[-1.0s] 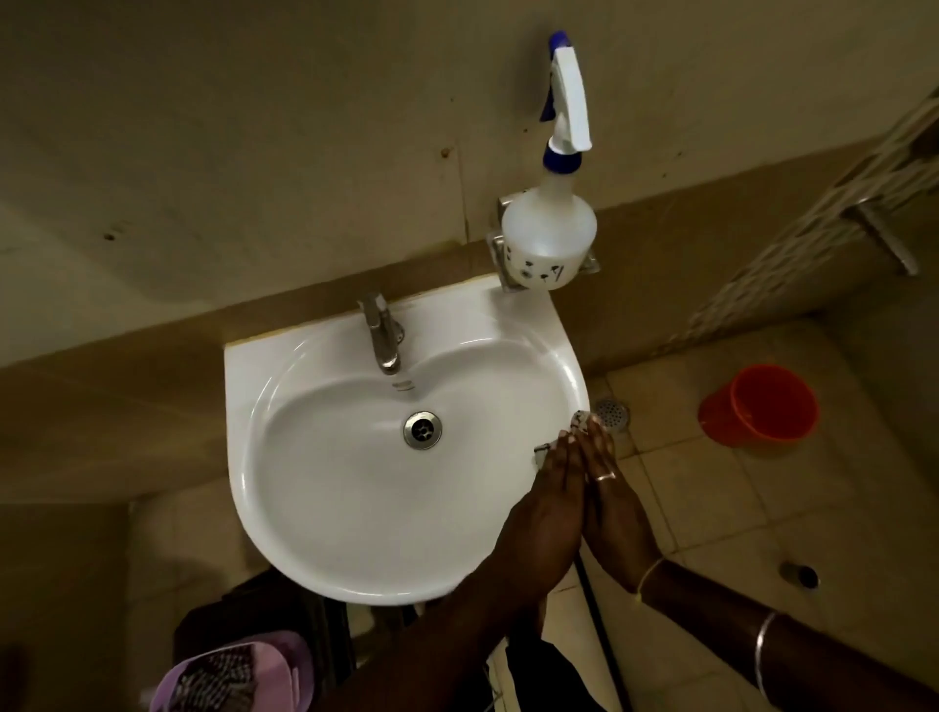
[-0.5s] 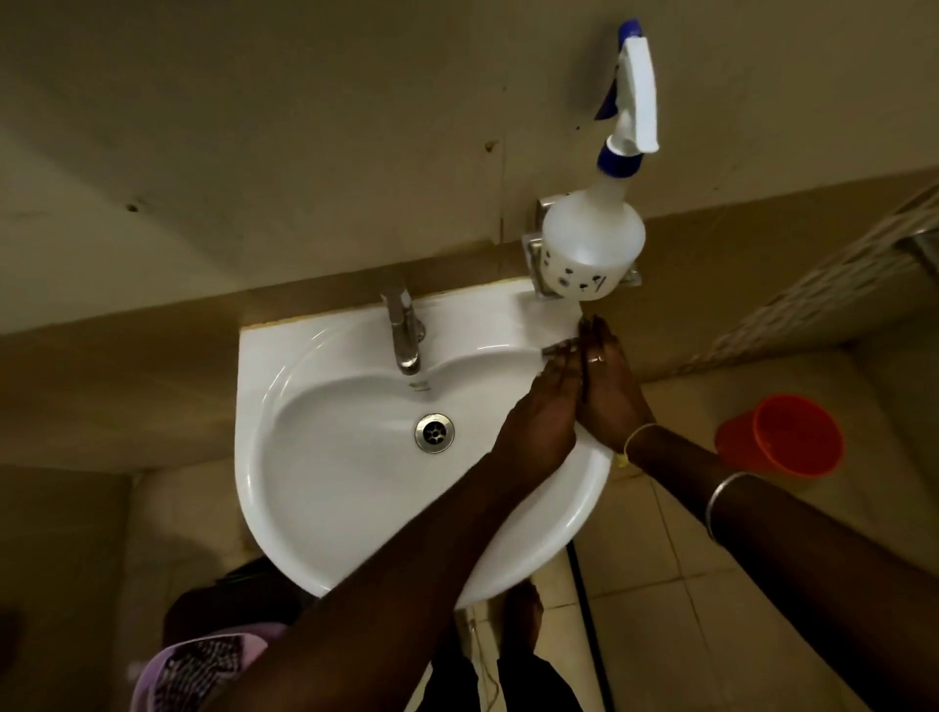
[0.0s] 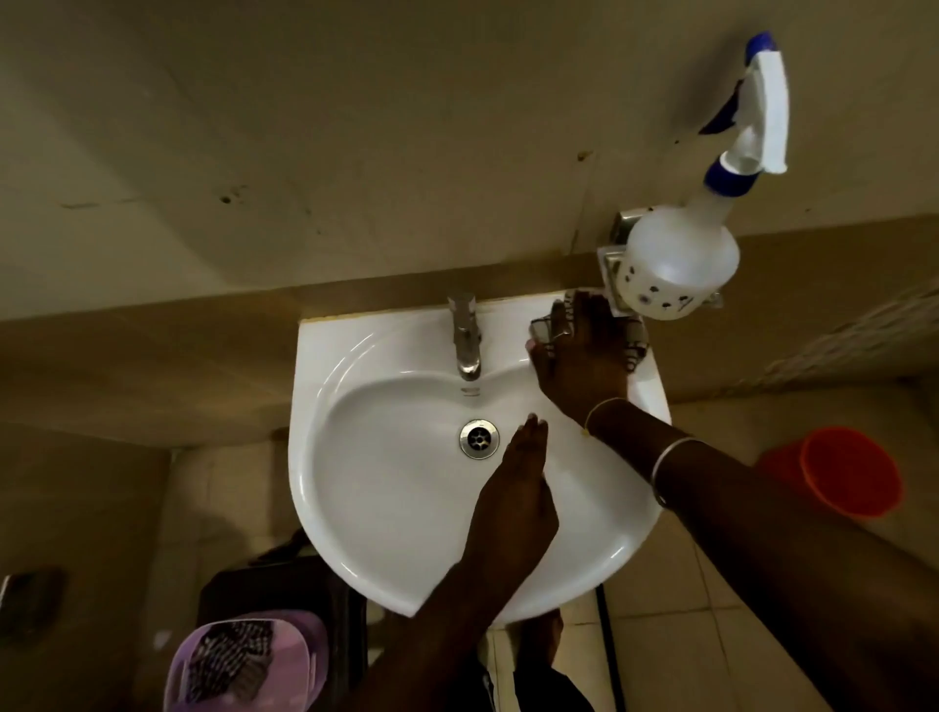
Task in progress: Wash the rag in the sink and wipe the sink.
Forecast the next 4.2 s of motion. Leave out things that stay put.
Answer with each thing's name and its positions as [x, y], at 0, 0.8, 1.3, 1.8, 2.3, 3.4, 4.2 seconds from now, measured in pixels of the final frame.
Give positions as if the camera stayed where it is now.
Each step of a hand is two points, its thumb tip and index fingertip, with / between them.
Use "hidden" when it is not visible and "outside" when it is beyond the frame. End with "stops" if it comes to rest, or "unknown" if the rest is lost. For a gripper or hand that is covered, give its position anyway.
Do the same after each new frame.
beige plaid rag: [590, 329] [500, 381] [409, 352] [350, 359] [321, 354] [292, 493] [386, 583]
left hand: [536, 475]/[536, 419] [404, 448]/[394, 408] [337, 464]/[333, 425] [277, 474]/[274, 435] [272, 486]/[268, 450] [282, 494]/[282, 512] [380, 606]/[373, 608]
right hand: [536, 343]/[564, 307] [448, 386]/[462, 357] [358, 348]/[375, 327] [296, 382]/[306, 353] [295, 383]/[330, 331] [274, 532]/[284, 467] [404, 651]/[382, 577]

